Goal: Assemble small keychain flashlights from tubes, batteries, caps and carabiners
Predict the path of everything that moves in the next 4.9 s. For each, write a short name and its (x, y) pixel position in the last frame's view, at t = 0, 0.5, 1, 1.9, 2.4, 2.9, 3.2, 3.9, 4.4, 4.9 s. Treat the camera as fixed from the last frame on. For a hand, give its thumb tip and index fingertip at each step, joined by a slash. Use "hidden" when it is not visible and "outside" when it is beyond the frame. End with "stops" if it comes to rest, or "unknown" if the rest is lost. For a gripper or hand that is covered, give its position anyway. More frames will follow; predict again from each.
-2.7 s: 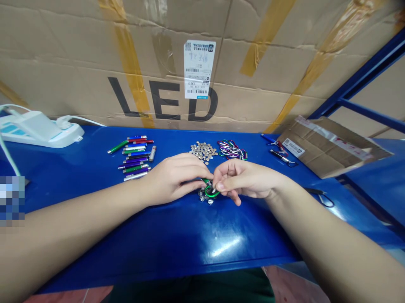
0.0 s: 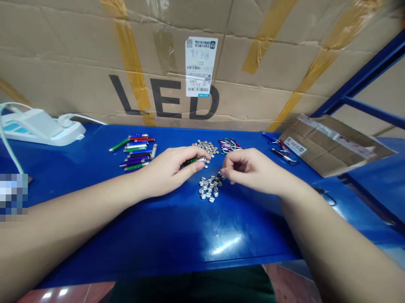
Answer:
green flashlight tube: (197, 160) (195, 161) (196, 158) (171, 152) hidden hidden hidden hidden hidden hidden
blue flashlight tube: (270, 136) (270, 136) (270, 136) (270, 136) (270, 136) (268, 140) (267, 141) (210, 155) (229, 134) (227, 139)
blue carabiner: hidden hidden hidden hidden hidden hidden hidden (235, 158) (252, 136) (248, 138)
left hand: (206, 163)/(210, 160) (206, 164)/(209, 161) (198, 160)/(208, 152) (175, 155)/(174, 150) (176, 156)/(170, 157) (181, 160)/(175, 161) (185, 163)/(181, 165) (199, 170)/(205, 160) (192, 172)/(194, 170) (192, 166)/(192, 168)
right hand: (221, 172)/(234, 178) (226, 184)/(227, 183) (220, 146)/(219, 147) (224, 153)/(228, 150) (280, 148)/(278, 145) unknown

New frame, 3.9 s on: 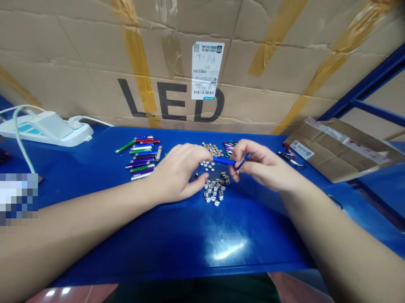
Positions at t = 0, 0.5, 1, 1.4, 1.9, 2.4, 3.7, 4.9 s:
blue flashlight tube: (222, 160) (242, 139) (239, 143) (237, 142) (239, 145) (239, 149) (263, 150) (232, 200)
blue carabiner: (242, 162) (260, 139) (255, 141) (255, 140) (254, 141) (252, 141) (254, 138) (243, 183)
left hand: (205, 173)/(212, 163) (197, 174)/(199, 172) (197, 168)/(197, 171) (198, 171)/(201, 170) (205, 177)/(216, 172) (207, 178)/(215, 166) (201, 165)/(203, 167) (224, 190)/(225, 183)
right hand: (233, 167)/(240, 160) (249, 147)/(257, 140) (245, 149)/(252, 142) (246, 148)/(253, 143) (244, 148)/(252, 143) (242, 149)/(249, 145) (247, 146)/(251, 142) (240, 192)/(240, 189)

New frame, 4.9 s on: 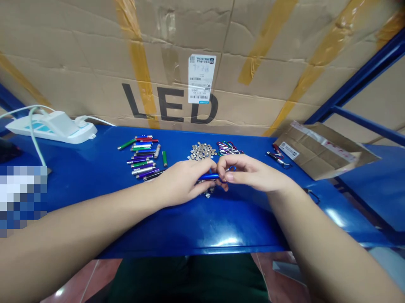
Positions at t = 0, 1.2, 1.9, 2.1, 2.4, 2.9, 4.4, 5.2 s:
blue flashlight tube: (209, 177) (198, 169) (200, 171) (201, 192) (199, 210) (200, 240) (202, 169) (201, 179)
blue carabiner: (227, 173) (214, 165) (215, 176) (211, 182) (209, 177) (217, 166) hidden hidden
silver end cap: hidden (206, 169) (208, 175) (206, 190) (203, 217) hidden hidden (207, 180)
left hand: (213, 181)/(214, 175) (199, 172)/(206, 168) (203, 174)/(204, 171) (202, 176)/(202, 178) (204, 180)/(205, 176) (200, 243)/(211, 238) (203, 173)/(196, 175) (211, 180)/(199, 192)
right hand: (223, 178)/(225, 178) (209, 176)/(211, 165) (214, 181)/(215, 175) (211, 184)/(210, 179) (210, 177)/(211, 173) (216, 167)/(216, 163) (206, 167)/(215, 175) (209, 183)/(211, 190)

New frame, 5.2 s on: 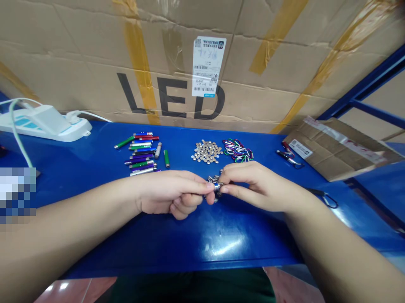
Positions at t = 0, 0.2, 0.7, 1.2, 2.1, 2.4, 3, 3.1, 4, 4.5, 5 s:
blue flashlight tube: (210, 185) (212, 181) (207, 178) (209, 177) (208, 172) (206, 171) (200, 168) (200, 168) hidden hidden hidden
silver end cap: (216, 187) (217, 180) (218, 177) (220, 176) (220, 171) (236, 173) (232, 176) (232, 176) hidden hidden hidden
left hand: (223, 188)/(208, 201) (220, 181)/(207, 196) (208, 181)/(205, 175) (211, 181)/(204, 183) (215, 174)/(216, 172) (212, 173)/(211, 172) (207, 173)/(203, 164) (207, 172)/(203, 164) (195, 162)/(202, 161) (198, 167)/(199, 169) (191, 164)/(194, 166)
right hand: (220, 191)/(221, 197) (221, 183)/(220, 188) (214, 179)/(224, 188) (219, 179)/(229, 188) (221, 172)/(230, 183) (240, 177)/(250, 181) (244, 177)/(243, 174) (243, 177)/(241, 174) (226, 176)/(225, 177) (212, 181)/(205, 182) (226, 163)/(220, 162)

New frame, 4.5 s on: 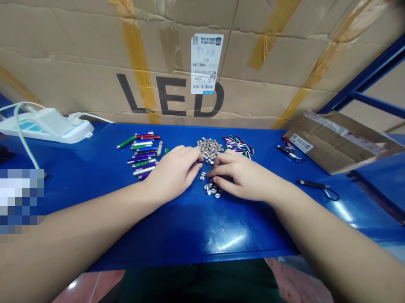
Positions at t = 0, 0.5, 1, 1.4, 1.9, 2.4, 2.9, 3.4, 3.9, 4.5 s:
right hand: (214, 177)/(207, 178) (226, 159)/(221, 158) (235, 173)/(233, 169) (214, 168)/(210, 170) (210, 161)/(207, 166) (210, 161)/(206, 162) (209, 161)/(203, 159) (209, 161)/(205, 162) (224, 157)/(222, 154) (237, 162)/(233, 160)

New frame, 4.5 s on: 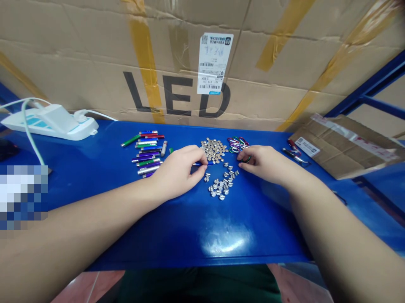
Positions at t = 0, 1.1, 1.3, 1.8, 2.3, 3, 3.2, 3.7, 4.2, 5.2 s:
blue flashlight tube: (199, 164) (201, 164) (201, 164) (203, 165) (188, 148) (176, 147) stops
left hand: (202, 165)/(205, 168) (201, 167)/(204, 169) (200, 167)/(205, 169) (203, 166)/(208, 167) (188, 149)/(181, 150) (172, 140)/(178, 145) (169, 141)/(176, 145) (171, 143)/(176, 148) (191, 156)/(195, 159) (210, 189)/(219, 176)
right hand: (242, 164)/(238, 162) (249, 160)/(243, 160) (249, 161)/(242, 161) (240, 155)/(236, 149) (235, 158)/(232, 157) (236, 160)/(234, 161) (236, 160)/(234, 161) (235, 162)/(233, 162) (235, 165)/(226, 163) (232, 179)/(219, 178)

